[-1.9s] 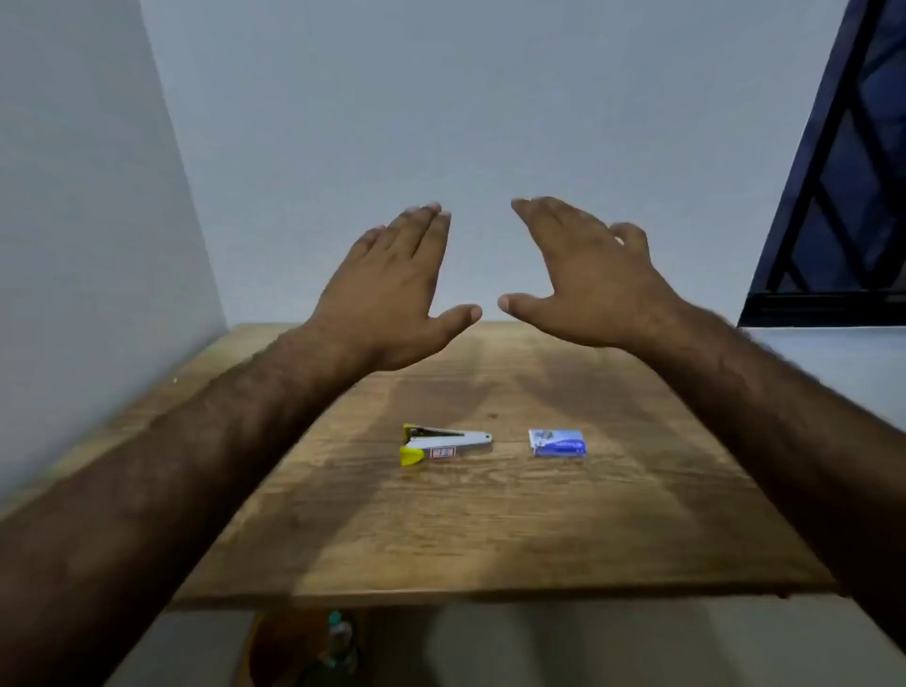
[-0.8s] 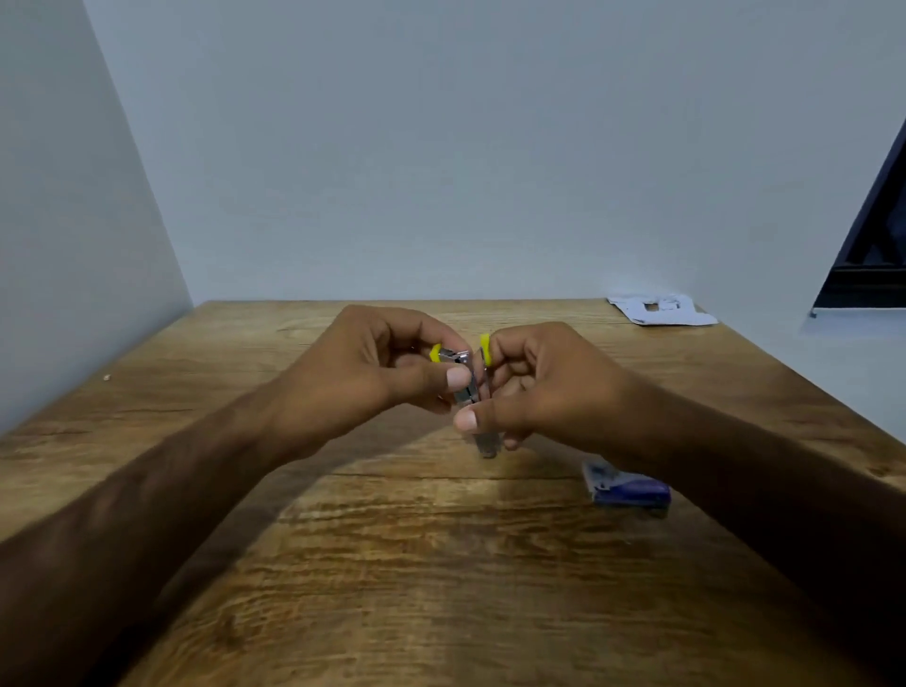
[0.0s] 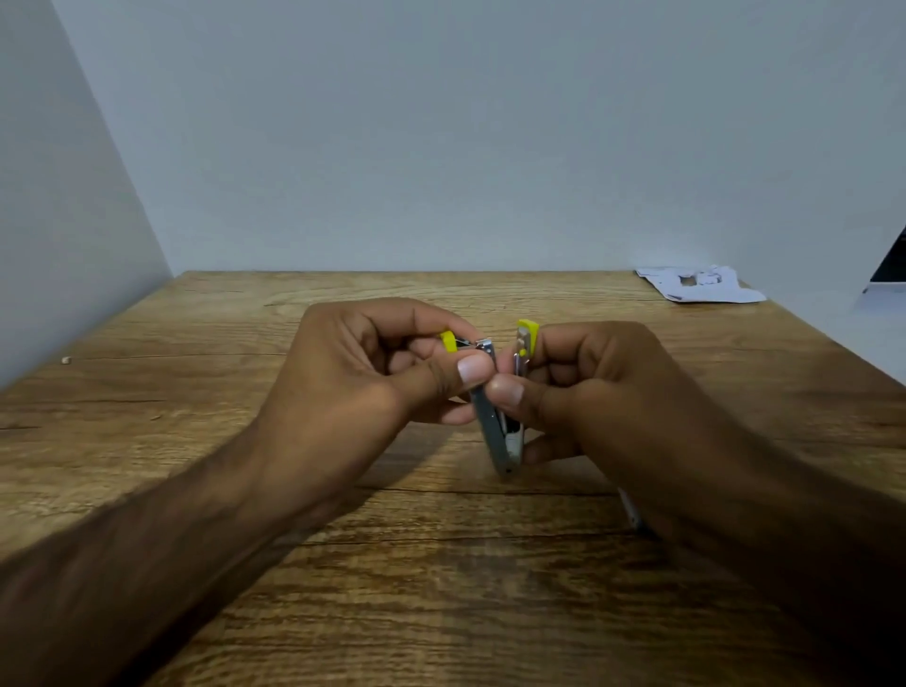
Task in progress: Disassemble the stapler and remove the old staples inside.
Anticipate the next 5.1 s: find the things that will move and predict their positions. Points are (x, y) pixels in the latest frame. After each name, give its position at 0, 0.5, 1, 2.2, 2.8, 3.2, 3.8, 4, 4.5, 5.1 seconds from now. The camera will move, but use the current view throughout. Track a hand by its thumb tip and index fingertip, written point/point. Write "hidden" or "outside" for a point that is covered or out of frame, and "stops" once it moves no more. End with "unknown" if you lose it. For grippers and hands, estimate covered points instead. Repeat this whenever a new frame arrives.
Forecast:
metal stapler with yellow tips: (495, 414) (487, 434) (468, 443) (536, 441) (465, 489) (463, 479) (466, 470) stops
left hand: (487, 369)/(485, 351) (413, 401)/(409, 364) (387, 476)/(418, 436) (528, 447)/(559, 415) (527, 417)/(503, 417) (495, 436)/(532, 436) (491, 433)/(505, 435) (487, 429)/(501, 428) (497, 431)/(499, 431) (499, 422)/(522, 433)
right hand: (490, 386)/(477, 382) (555, 409)/(543, 377) (542, 447)/(536, 415) (579, 437)/(552, 414) (575, 434)/(548, 415) (563, 405)/(541, 382) (544, 383)/(527, 354) (537, 406)/(512, 387) (513, 423)/(504, 397) (564, 362)/(558, 359)

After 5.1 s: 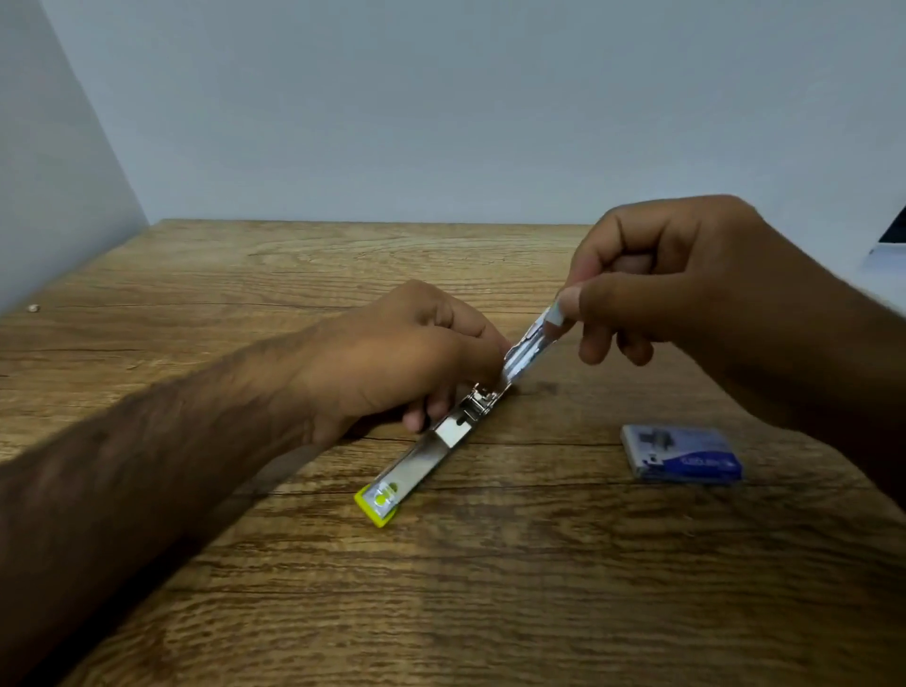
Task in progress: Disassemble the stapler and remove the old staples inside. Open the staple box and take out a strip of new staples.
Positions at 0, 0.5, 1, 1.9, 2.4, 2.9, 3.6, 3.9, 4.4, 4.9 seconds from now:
metal stapler with yellow tips: (464, 416) (451, 426) (439, 409) (359, 448) stops
blue and white staple box: (682, 453) (682, 453) (682, 453) (661, 427) (675, 439) (680, 439) (641, 452) (642, 460) (638, 465) (624, 460)
short grey staple strip: (555, 313) (831, 429) outside stops
left hand: (497, 372)/(521, 383) (514, 419)/(535, 396) (487, 375)/(527, 378) (710, 494)/(645, 420) (663, 482)/(617, 437) (610, 485)/(609, 437) (612, 478)/(602, 434) (605, 479)/(603, 435) (609, 478)/(603, 432) (592, 475)/(594, 428)
right hand: (571, 303)/(563, 301) (892, 436)/(821, 404) outside (692, 470)/(639, 411) (729, 469)/(672, 416) (739, 483)/(655, 408) (640, 443)/(613, 438) (593, 426)/(624, 420) (595, 442)/(616, 430) (594, 430)/(630, 438)

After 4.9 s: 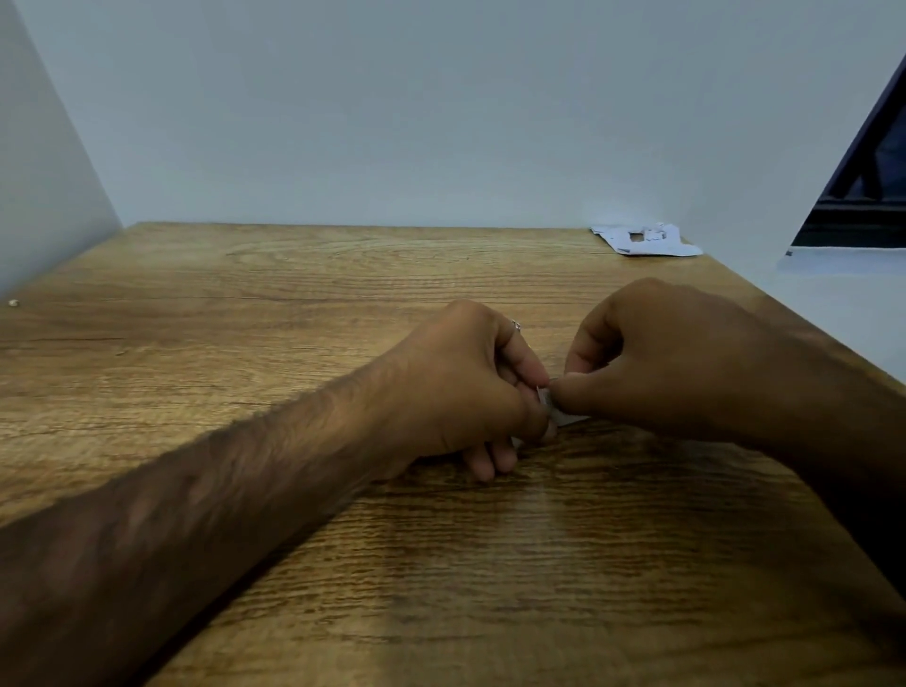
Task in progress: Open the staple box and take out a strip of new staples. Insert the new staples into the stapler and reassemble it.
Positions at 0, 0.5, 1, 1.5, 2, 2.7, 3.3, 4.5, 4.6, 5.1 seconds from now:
metal stapler with yellow tips: (341, 407) (341, 407) (341, 407) (341, 407) (341, 407) (341, 407) (341, 407) (436, 381) stops
blue and white staple box: (566, 415) (609, 405) (590, 416) (563, 417) (610, 399) stops
small silver staple strip: hidden hidden hidden hidden (569, 370) (516, 293) (516, 292) (485, 350) (487, 349) hidden
left hand: (541, 430)/(542, 391) (549, 427)/(545, 387) (546, 428)/(547, 393) (539, 420)/(545, 392) (555, 425)/(545, 391) (514, 306)/(510, 312) (459, 281)/(438, 276) (462, 382)/(467, 334) stops
right hand: (540, 388)/(570, 396) (565, 377)/(570, 394) (539, 389)/(564, 392) (552, 388)/(560, 391) (553, 364)/(554, 368) (526, 301)/(524, 295) (526, 295)/(504, 278) (492, 355)/(470, 343) (497, 357)/(472, 342) (503, 370)/(467, 338)

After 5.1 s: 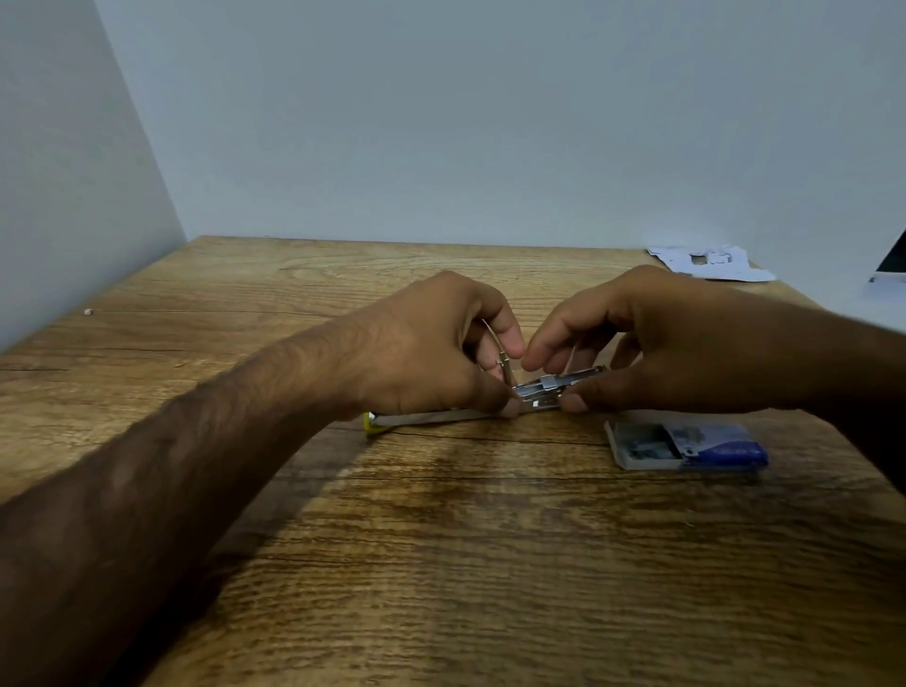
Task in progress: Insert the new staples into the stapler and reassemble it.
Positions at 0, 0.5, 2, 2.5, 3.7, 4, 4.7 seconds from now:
metal stapler with yellow tips: (488, 411) (491, 412) (546, 374) (556, 374) (537, 337) (548, 350) (546, 356)
left hand: (516, 411)/(519, 361) (519, 407)/(519, 363) (539, 359)/(536, 350) (552, 363)/(556, 361) (530, 304)/(530, 301) (533, 300)/(551, 330) (533, 316)/(546, 337)
right hand: (561, 403)/(523, 367) (569, 393)/(534, 381) (587, 377)/(588, 353) (577, 376)/(580, 339) (575, 285)/(577, 267) (562, 300)/(559, 297) (559, 307)/(554, 293)

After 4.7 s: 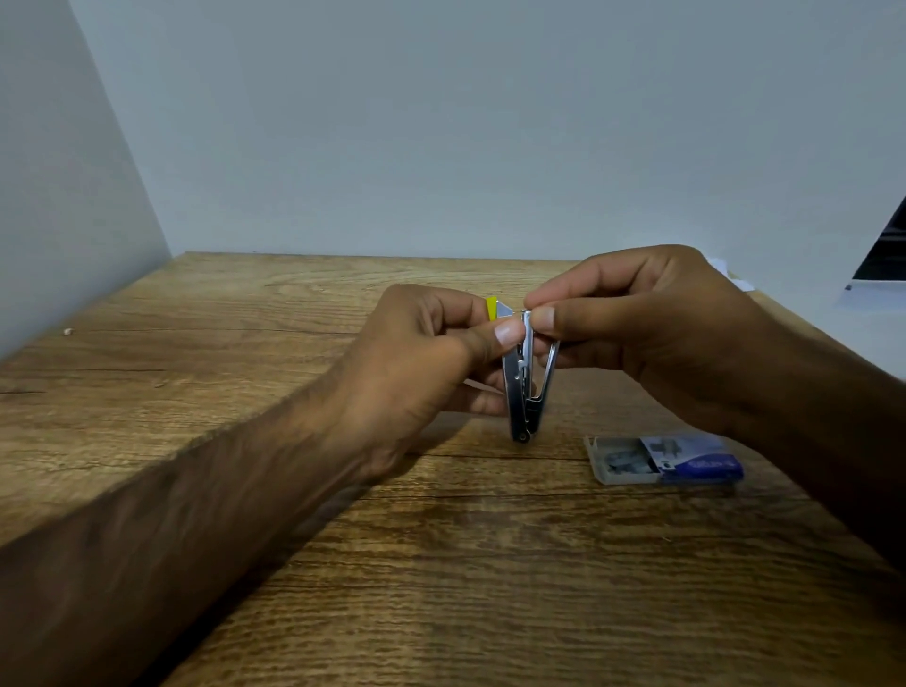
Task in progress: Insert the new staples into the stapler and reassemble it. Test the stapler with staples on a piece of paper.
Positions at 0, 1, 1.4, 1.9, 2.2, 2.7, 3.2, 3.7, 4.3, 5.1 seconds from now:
metal stapler with yellow tips: (524, 373) (526, 320) (530, 324) (470, 399) (429, 472) (387, 437) stops
blue and white staple box: (664, 460) (664, 460) (664, 460) (664, 460) (664, 460) (664, 460) (656, 460) (647, 462) (644, 463) (772, 482)
left hand: (512, 333)/(525, 353) (510, 302)/(507, 314) (521, 314)/(514, 319) (444, 172)/(430, 219) (479, 291)/(471, 299) (587, 387)/(549, 383) (632, 501)/(609, 432) (637, 475)/(631, 444) (645, 476)/(621, 450) (668, 389)/(643, 370)
right hand: (536, 324)/(531, 311) (511, 358)/(494, 303) (518, 354)/(496, 318) (479, 429)/(456, 374) (444, 487)/(414, 449) (694, 466)/(605, 401) (709, 491)/(668, 446) (685, 494)/(651, 445) (674, 495)/(637, 447) (736, 340)/(720, 322)

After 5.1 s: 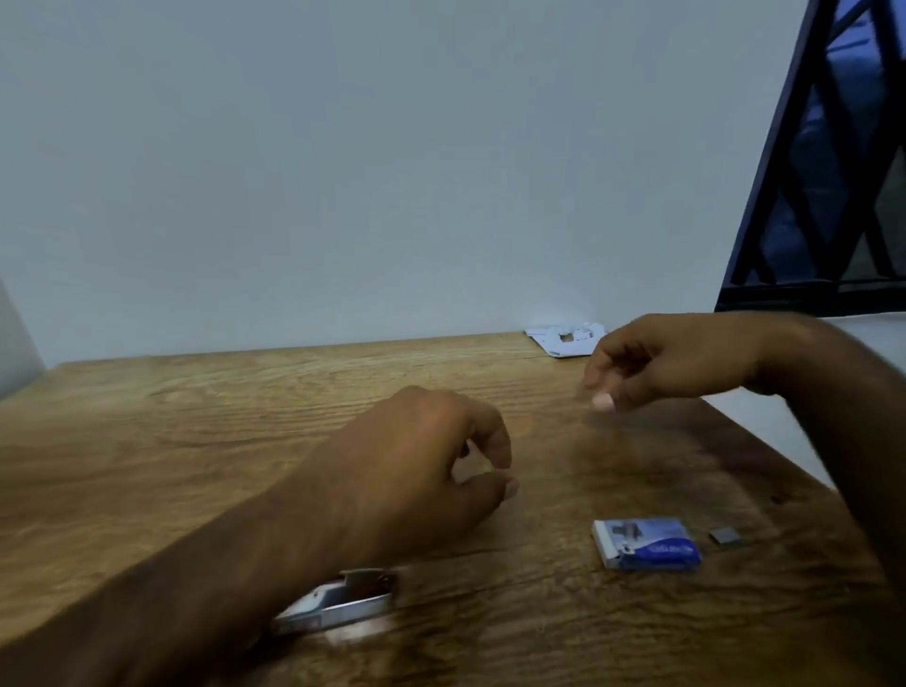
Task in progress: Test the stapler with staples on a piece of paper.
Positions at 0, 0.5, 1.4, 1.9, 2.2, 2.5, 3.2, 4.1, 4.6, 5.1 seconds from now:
metal stapler with yellow tips: (337, 603) (337, 603) (337, 603) (260, 616) (305, 602) (332, 499) (324, 465) (338, 459) (327, 471) (335, 459)
torn white paper: (566, 340) (578, 337) (405, 443) (335, 462) (344, 445) (339, 385) (312, 328) (307, 330) (291, 317) (292, 330)
left hand: (525, 476)/(511, 455) (597, 366)/(574, 337) (382, 485)/(388, 471) (321, 512)/(320, 458) (318, 493)/(311, 424) (293, 443)/(271, 377) (282, 429)/(267, 386) (283, 435)/(278, 400) (312, 439)/(322, 419) (277, 408)/(311, 421)
right hand: (595, 411)/(584, 393) (609, 365)/(596, 361) (424, 488)/(413, 451) (247, 629)/(287, 569) (252, 652)/(270, 574) (314, 534)/(337, 519) (310, 484)/(305, 457) (331, 456)/(306, 435) (330, 468)/(307, 439) (326, 470)/(303, 444)

